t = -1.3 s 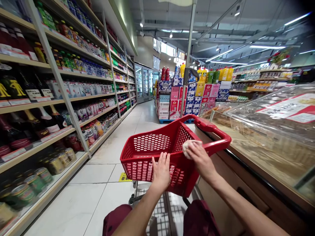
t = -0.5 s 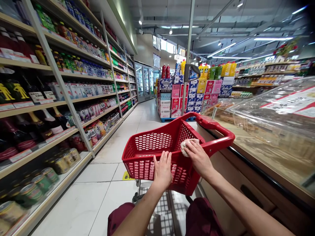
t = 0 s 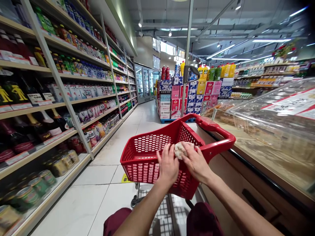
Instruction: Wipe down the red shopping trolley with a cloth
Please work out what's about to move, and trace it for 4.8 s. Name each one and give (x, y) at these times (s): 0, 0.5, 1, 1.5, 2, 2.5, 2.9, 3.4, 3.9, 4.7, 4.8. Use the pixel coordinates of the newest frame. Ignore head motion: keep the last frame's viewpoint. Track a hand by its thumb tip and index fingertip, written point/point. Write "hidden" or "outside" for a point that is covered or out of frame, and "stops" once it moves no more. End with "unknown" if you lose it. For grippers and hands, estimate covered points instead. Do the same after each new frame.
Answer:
crumpled white cloth: (181, 150) (154, 154) (149, 157) (145, 157) (128, 158) (153, 156) (164, 154) (196, 147) (223, 138) (188, 145) (163, 149)
left hand: (177, 160)/(177, 147) (159, 159)/(161, 152) (146, 162)/(151, 155) (140, 165)/(146, 157) (132, 163)/(136, 155) (152, 162)/(157, 154) (162, 159)/(166, 151) (195, 154)/(200, 147) (224, 146)/(230, 141) (181, 152)/(188, 148) (165, 151)/(172, 147)
right hand: (182, 158)/(179, 144) (191, 153)/(191, 143) (189, 159)/(187, 150) (195, 160)/(192, 152) (195, 160)/(191, 153) (209, 151)/(208, 145) (216, 149)/(214, 144) (227, 145)/(224, 136) (238, 143)/(228, 134) (210, 141)/(206, 138) (209, 141)/(204, 138)

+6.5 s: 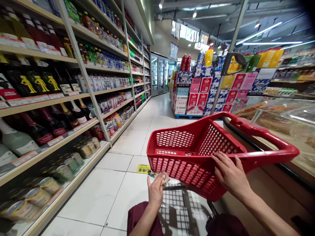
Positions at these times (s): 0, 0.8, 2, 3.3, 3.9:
crumpled white cloth: (163, 178) (169, 177) (181, 165) (197, 157) (205, 168)
left hand: (161, 185)/(167, 179) (152, 158)/(157, 153) (167, 161)/(174, 151) (179, 160)/(186, 148) (181, 162)/(185, 148)
right hand: (218, 166)/(212, 157) (164, 179)/(159, 177) (182, 173)/(175, 168) (198, 166)/(193, 160) (209, 173)/(202, 167)

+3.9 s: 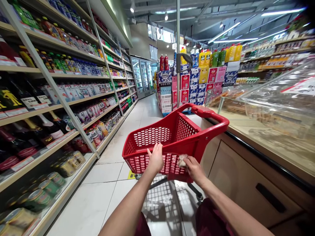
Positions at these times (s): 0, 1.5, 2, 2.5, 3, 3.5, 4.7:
crumpled white cloth: (183, 161) (226, 130) (202, 132) (215, 129) (203, 138) (220, 129) (210, 135)
left hand: (158, 160)/(163, 146) (165, 160)/(171, 146) (165, 161)/(170, 146) (164, 163)/(169, 148) (164, 165)/(170, 149) (164, 169)/(169, 151) (167, 167)/(170, 151)
right hand: (186, 165)/(180, 161) (228, 134)/(223, 126) (205, 139)/(201, 129) (221, 129)/(213, 126) (208, 142)/(201, 138) (214, 140)/(208, 134) (217, 138)/(210, 132)

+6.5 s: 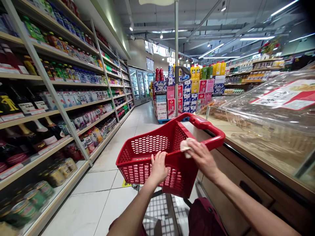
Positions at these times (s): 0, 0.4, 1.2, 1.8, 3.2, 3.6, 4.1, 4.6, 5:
crumpled white cloth: (187, 147) (198, 158) (185, 155) (164, 174) (123, 176) (142, 166) (157, 174) (169, 158) (179, 151)
left hand: (163, 168)/(167, 153) (164, 167)/(167, 152) (163, 170)/(167, 153) (146, 173)/(150, 157) (118, 174)/(124, 158) (125, 172)/(133, 159) (141, 169)/(149, 156) (155, 166)/(160, 151) (159, 164)/(164, 149)
right hand: (193, 154)/(186, 149) (199, 166)/(193, 159) (188, 167)/(181, 163) (167, 173)/(162, 172) (126, 181)/(123, 179) (144, 174)/(139, 172) (159, 174)/(155, 173) (172, 169)/(167, 166) (182, 164)/(176, 160)

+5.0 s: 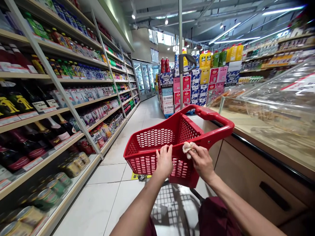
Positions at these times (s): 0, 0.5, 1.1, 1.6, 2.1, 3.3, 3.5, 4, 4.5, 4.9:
crumpled white cloth: (189, 149) (189, 140) (225, 116) (224, 124) (211, 137) (196, 138) (192, 141) (166, 149) (159, 153) (133, 157)
left hand: (167, 163)/(172, 146) (168, 163)/(172, 147) (168, 165)/(172, 147) (170, 163)/(172, 147) (172, 164)/(173, 147) (172, 163)/(174, 146) (189, 149)/(189, 135) (167, 151)/(170, 144) (156, 157)/(159, 150) (134, 160)/(137, 153)
right hand: (193, 163)/(186, 158) (195, 142)/(189, 140) (229, 120)/(221, 121) (219, 135)/(210, 131) (214, 152)/(207, 147) (200, 145)/(190, 136) (197, 145)/(187, 131) (199, 140)/(195, 137) (195, 146)/(193, 142) (194, 148)/(192, 144)

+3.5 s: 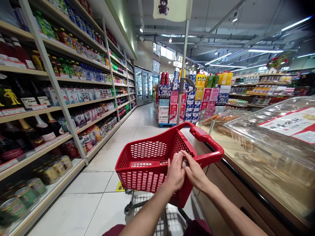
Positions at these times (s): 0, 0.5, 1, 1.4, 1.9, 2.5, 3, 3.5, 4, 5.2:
crumpled white cloth: (184, 162) (158, 166) (151, 169) (124, 170) (130, 168) (150, 161) (150, 169) (157, 167) (169, 166) (149, 166)
left hand: (181, 169)/(181, 155) (159, 168)/(163, 161) (147, 173)/(152, 165) (125, 174)/(129, 166) (130, 171)/(134, 164) (143, 166)/(148, 159) (143, 176)/(149, 166) (150, 176)/(156, 164) (161, 177)/(168, 166) (144, 176)/(150, 166)
right hand: (188, 167)/(181, 151) (190, 161)/(187, 157) (186, 167)/(184, 162) (185, 168)/(183, 165) (186, 168)/(184, 164) (186, 169)/(182, 164) (190, 171)/(186, 166) (189, 170)/(185, 165) (192, 168)/(188, 162) (192, 167)/(189, 160)

